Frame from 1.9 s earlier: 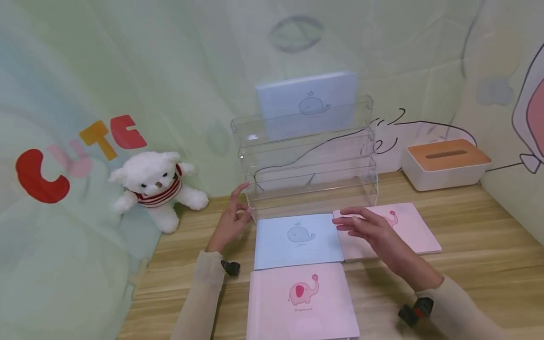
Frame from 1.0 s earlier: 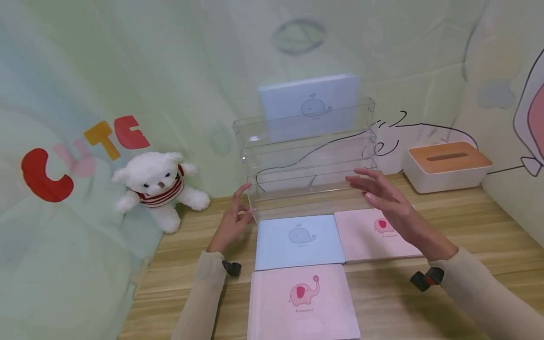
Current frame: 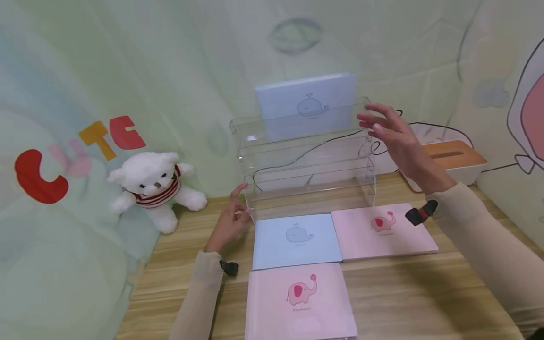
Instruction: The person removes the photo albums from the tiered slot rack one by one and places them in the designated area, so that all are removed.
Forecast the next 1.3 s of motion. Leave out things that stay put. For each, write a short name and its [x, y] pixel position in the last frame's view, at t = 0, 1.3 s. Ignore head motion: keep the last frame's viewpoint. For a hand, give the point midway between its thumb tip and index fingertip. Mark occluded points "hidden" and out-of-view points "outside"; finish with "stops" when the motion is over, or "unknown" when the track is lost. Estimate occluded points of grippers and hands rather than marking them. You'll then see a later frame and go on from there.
right hand: [356, 118] [347, 85]

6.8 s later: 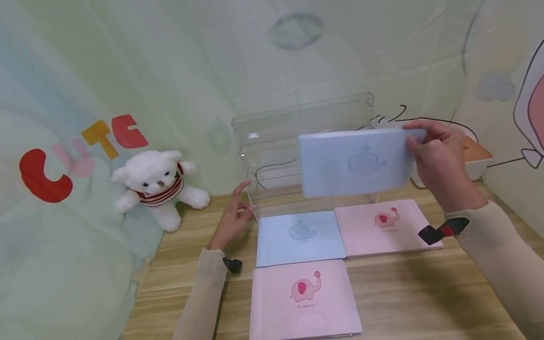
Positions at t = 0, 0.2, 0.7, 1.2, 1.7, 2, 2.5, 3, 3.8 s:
blue whale photo album: [359, 163] [363, 176] [369, 202] [385, 219] [399, 238] [408, 255] [413, 268] [413, 275] [413, 285]
right hand: [390, 129] [393, 142] [401, 170] [416, 188] [433, 206] [435, 217] [431, 231] unknown

